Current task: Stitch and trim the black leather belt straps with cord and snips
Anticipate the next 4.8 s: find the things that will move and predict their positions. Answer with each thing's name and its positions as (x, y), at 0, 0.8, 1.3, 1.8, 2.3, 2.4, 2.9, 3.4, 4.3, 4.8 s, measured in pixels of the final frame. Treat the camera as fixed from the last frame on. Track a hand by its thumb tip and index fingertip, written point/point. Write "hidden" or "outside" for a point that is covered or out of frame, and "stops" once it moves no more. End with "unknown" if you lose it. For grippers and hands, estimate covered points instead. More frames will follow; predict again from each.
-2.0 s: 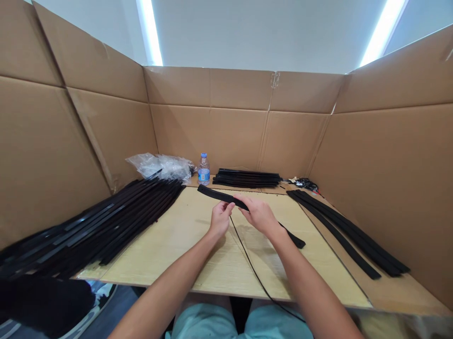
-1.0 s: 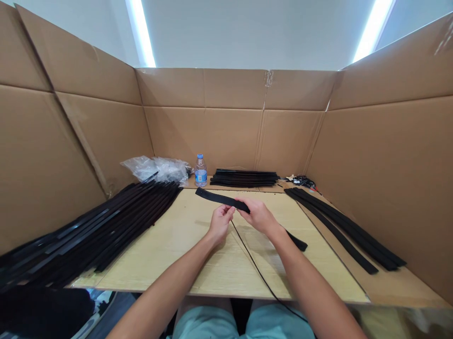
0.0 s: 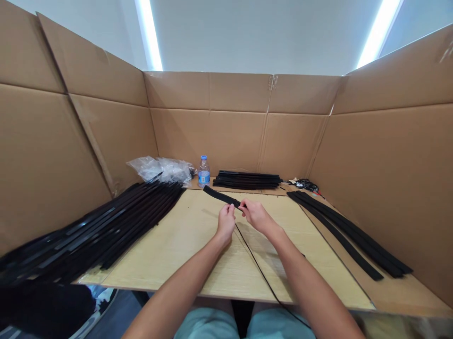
thin black cord: (259, 269) (261, 273) (260, 272) (261, 270) (257, 272) (257, 273) (253, 268) (249, 260) (247, 265) (244, 259)
left hand: (234, 202)/(234, 211) (240, 205)/(238, 210) (240, 206)/(238, 213) (239, 206)/(235, 210) (241, 209)/(235, 207) (240, 208)/(234, 207) (235, 206)/(233, 204) (232, 201)/(230, 204) (230, 197)/(228, 203) (229, 195)/(222, 200)
right hand: (241, 207)/(240, 210) (244, 212)/(237, 202) (244, 210)/(238, 201) (242, 212)/(240, 202) (246, 210)/(245, 210) (245, 209)/(245, 211) (243, 211)/(239, 207) (230, 216)/(240, 213) (237, 210)/(240, 211) (242, 197)/(245, 202)

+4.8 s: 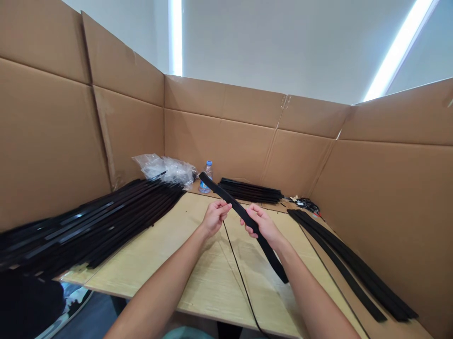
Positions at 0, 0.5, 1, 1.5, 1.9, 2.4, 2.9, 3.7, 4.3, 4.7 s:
black leather belt strap: (248, 220) (242, 212) (244, 214) (245, 221) (245, 228) (248, 222) (247, 223) (245, 219) (249, 235) (248, 232)
left hand: (233, 206)/(224, 209) (237, 206)/(231, 206) (237, 207)/(226, 210) (238, 211)/(234, 209) (236, 210)/(236, 211) (238, 207)/(235, 212) (234, 207)/(230, 215) (235, 207)/(232, 215) (241, 221)/(242, 216) (239, 218)/(241, 217)
right hand: (246, 209)/(248, 215) (239, 216)/(238, 213) (239, 216)/(247, 219) (236, 222)/(236, 205) (235, 212)/(235, 205) (237, 211)/(236, 203) (239, 210)/(235, 213) (243, 212)/(239, 226) (236, 231)/(231, 213) (244, 212)/(236, 222)

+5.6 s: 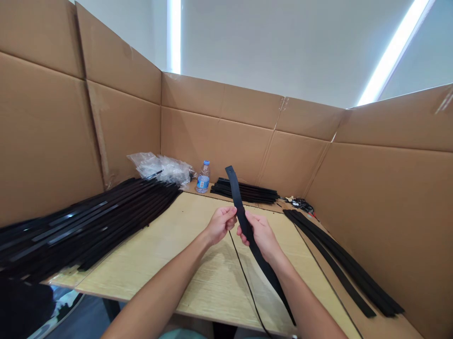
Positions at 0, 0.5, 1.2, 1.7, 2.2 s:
black leather belt strap: (248, 232) (249, 245) (248, 264) (237, 289) (236, 308)
thin black cord: (246, 280) (245, 286) (240, 287) (228, 314) (217, 312)
left hand: (238, 208)/(231, 218) (245, 222)/(239, 224) (239, 236)/(230, 241) (234, 268)/(221, 272) (231, 286)/(216, 279)
right hand: (244, 211)/(239, 226) (240, 233)/(239, 218) (247, 248)/(242, 244) (240, 293)/(234, 268) (232, 306)/(240, 308)

